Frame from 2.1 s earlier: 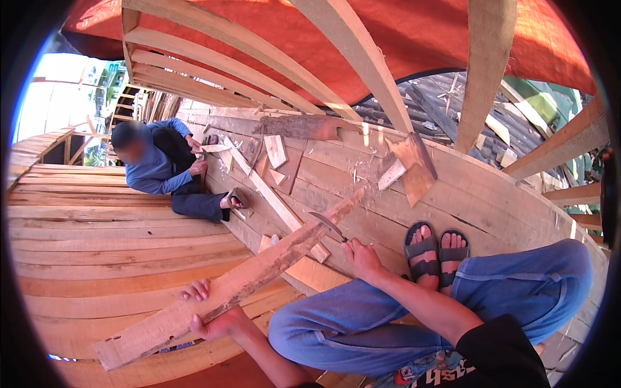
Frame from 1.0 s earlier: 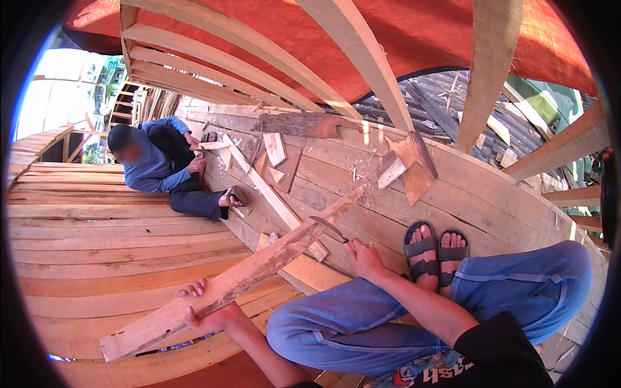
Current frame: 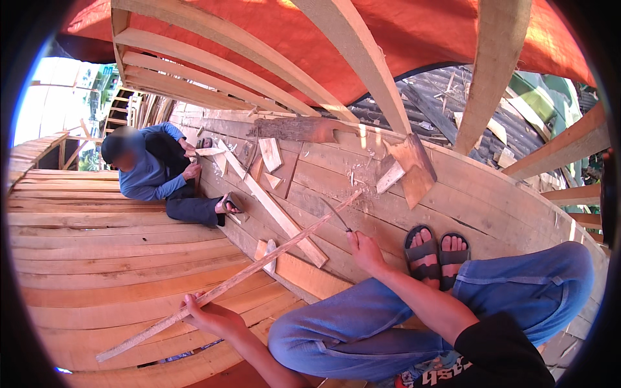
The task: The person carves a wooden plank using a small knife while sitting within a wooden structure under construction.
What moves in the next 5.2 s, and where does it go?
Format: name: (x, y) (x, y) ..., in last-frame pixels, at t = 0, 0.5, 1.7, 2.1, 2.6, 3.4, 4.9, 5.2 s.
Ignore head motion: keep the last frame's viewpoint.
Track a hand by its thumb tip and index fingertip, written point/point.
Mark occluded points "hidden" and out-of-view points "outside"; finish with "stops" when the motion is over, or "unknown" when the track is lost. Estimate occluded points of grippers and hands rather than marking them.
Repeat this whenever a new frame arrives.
long tapered wooden plank: (236, 279) (232, 281) (158, 200) (160, 203) (158, 192) (163, 186) (165, 197) (164, 195)
small knife: (341, 219) (356, 213) (354, 185) (358, 166) (360, 184) (367, 171) (362, 182) (360, 168)
left hand: (181, 298)/(185, 299) (184, 293)/(184, 297) (182, 170)/(158, 198) (181, 176)/(156, 204) (177, 168)/(153, 195) (177, 159)/(156, 191) (174, 171)/(156, 201) (174, 172)/(158, 198)
right hand: (351, 231)/(355, 241) (359, 224)/(363, 237) (370, 193)/(372, 206) (366, 191)/(368, 207) (372, 196)/(380, 205) (379, 188)/(386, 199) (372, 196)/(378, 209) (370, 196)/(372, 211)

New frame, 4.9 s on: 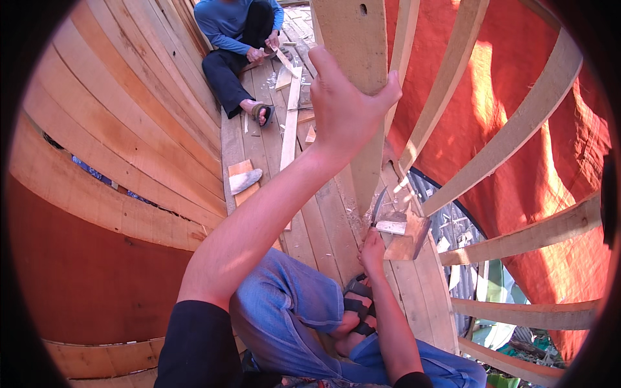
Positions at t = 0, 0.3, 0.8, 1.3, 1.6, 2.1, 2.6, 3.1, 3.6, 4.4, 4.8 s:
long tapered wooden plank: (357, 68) (356, 65) (360, 64) (360, 62) (348, 67) (348, 66) (350, 68) (339, 65) (341, 65) (363, 64) (343, 66)
small knife: (376, 210) (389, 203) (375, 210) (374, 212) (396, 184) (400, 185) (407, 187) (393, 200) (392, 199) (366, 229) (408, 194)
left hand: (395, 74)/(345, 57) (393, 74)/(346, 58) (400, 75)/(350, 57) (401, 70)/(350, 52) (386, 77)/(338, 59) (389, 78)/(342, 62) (395, 84)/(343, 61) (379, 81)/(330, 61) (381, 79)/(333, 58) (406, 83)/(356, 60) (389, 79)/(338, 61)
right hand: (374, 226)/(365, 237) (375, 225)/(363, 235) (380, 226)/(374, 234) (376, 227)/(368, 235) (384, 211)/(374, 216) (389, 211)/(375, 220) (394, 213)/(382, 218) (382, 220)/(371, 226) (381, 221)/(370, 226) (367, 236)/(366, 242) (386, 221)/(375, 223)

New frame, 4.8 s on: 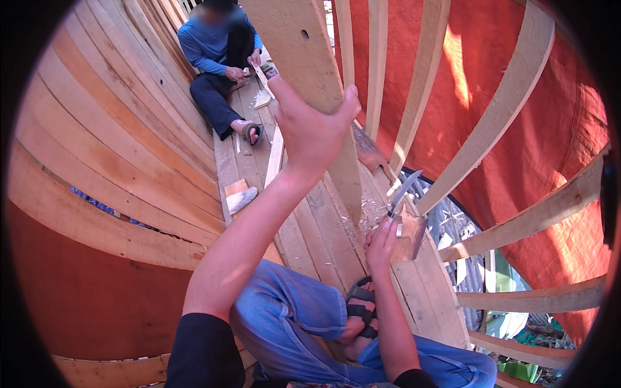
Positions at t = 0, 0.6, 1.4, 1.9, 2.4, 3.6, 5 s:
long tapered wooden plank: (311, 83) (322, 82) (304, 86) (316, 86) (313, 88) (310, 92) (284, 85)
small knife: (400, 196) (360, 235) (390, 195) (399, 198) (383, 204) (383, 208) (425, 241)
left hand: (356, 90)/(307, 79) (367, 93)/(314, 78) (347, 93)/(299, 80) (362, 97)/(312, 80) (354, 97)/(307, 83) (358, 100)/(306, 85) (336, 93)/(282, 81)
right hand: (380, 225)/(371, 228) (367, 243)/(364, 248) (378, 224)/(369, 229) (379, 226)/(372, 230) (371, 232)/(364, 241) (371, 234)/(363, 241) (419, 251)/(422, 254)

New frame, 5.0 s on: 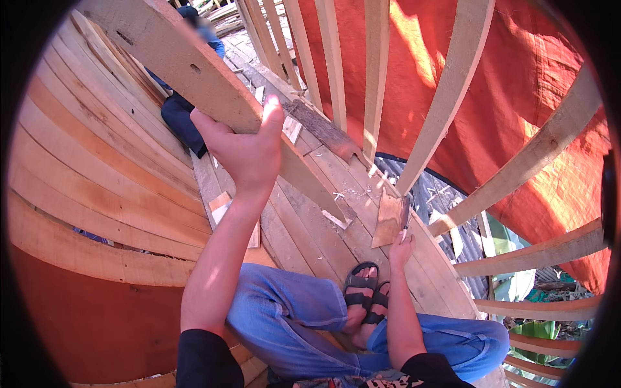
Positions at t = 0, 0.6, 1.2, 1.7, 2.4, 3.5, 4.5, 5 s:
long tapered wooden plank: (228, 100) (227, 103) (203, 117) (262, 84) (283, 77) (299, 70) (288, 73) (297, 74)
small knife: (407, 221) (358, 213) (376, 217) (350, 201) (349, 201) (356, 218) (349, 215) (357, 217)
brown wooden block with bark edge: (390, 218) (366, 211) (358, 213) stops
left hand: (275, 97)/(227, 97) (270, 108)/(227, 101) (239, 108)/(204, 107) (300, 78)/(251, 77) (324, 71)/(272, 70) (336, 70)/(286, 67) (330, 72)/(277, 68) (338, 73)/(284, 66)
right hand: (402, 231)/(406, 234) (362, 232)/(358, 237) (364, 235)/(356, 238) (350, 223)/(348, 228) (349, 226)/(351, 230) (356, 230)/(359, 234) (348, 234)/(353, 236) (356, 233)/(358, 237)

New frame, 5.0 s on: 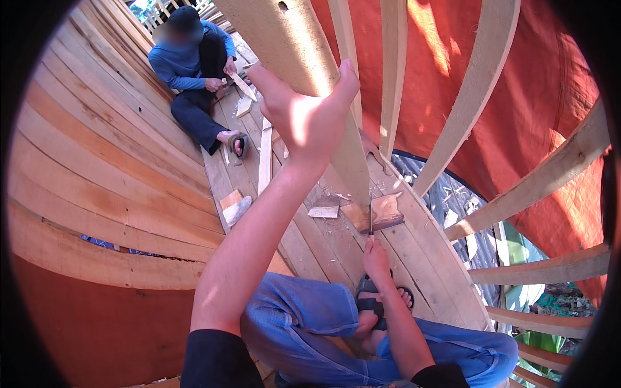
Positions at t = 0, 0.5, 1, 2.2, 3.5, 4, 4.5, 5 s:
long tapered wooden plank: (305, 66) (310, 64) (309, 71) (239, 187) (235, 185) (223, 178) (224, 184) (225, 187)
small knife: (371, 218) (371, 210) (367, 202) (329, 204) (338, 211) (347, 218) (347, 214) (339, 214)
left hand: (354, 64)/(289, 57) (358, 59)/(293, 50) (357, 76)/(300, 62) (188, 148)/(172, 155) (188, 144)/(173, 152) (197, 148)/(182, 151) (185, 160)/(178, 154) (183, 163)/(173, 149)
right hand: (370, 235)/(371, 239) (371, 226)/(372, 231) (368, 230)/(370, 235) (340, 232)/(341, 236) (345, 231)/(342, 242) (346, 231)/(341, 244) (341, 233)/(338, 244) (341, 234)/(337, 245)

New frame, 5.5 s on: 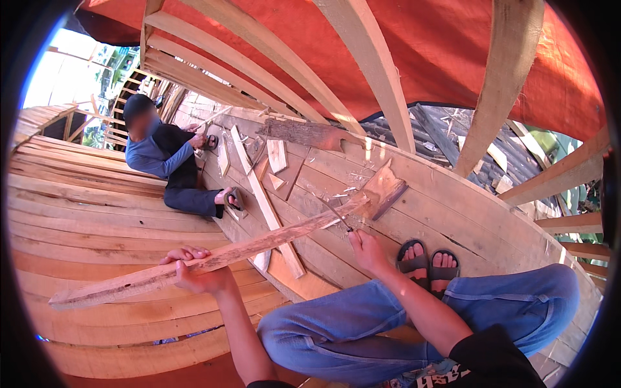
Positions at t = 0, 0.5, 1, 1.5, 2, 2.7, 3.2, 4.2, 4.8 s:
long tapered wooden plank: (217, 258) (219, 261) (219, 261) (220, 259) (222, 257) (222, 255) (222, 253) (244, 276) (243, 275)
small knife: (339, 216) (338, 221) (341, 219) (346, 216) (353, 216) (365, 214) (368, 214) (335, 231) (339, 229)
left hand: (177, 261)/(165, 251) (177, 267)/(166, 253) (176, 270)/(167, 255) (176, 269)/(166, 254) (176, 266)/(167, 253) (176, 265)/(167, 252) (177, 264)/(167, 250) (198, 310)/(182, 288) (197, 308)/(183, 287)
right hand: (355, 231)/(360, 240) (357, 232)/(362, 242) (356, 233)/(360, 243) (357, 234)/(360, 243) (359, 233)/(363, 245) (363, 228)/(366, 239) (367, 225)/(368, 234) (355, 243)/(362, 249) (358, 239)/(364, 248)

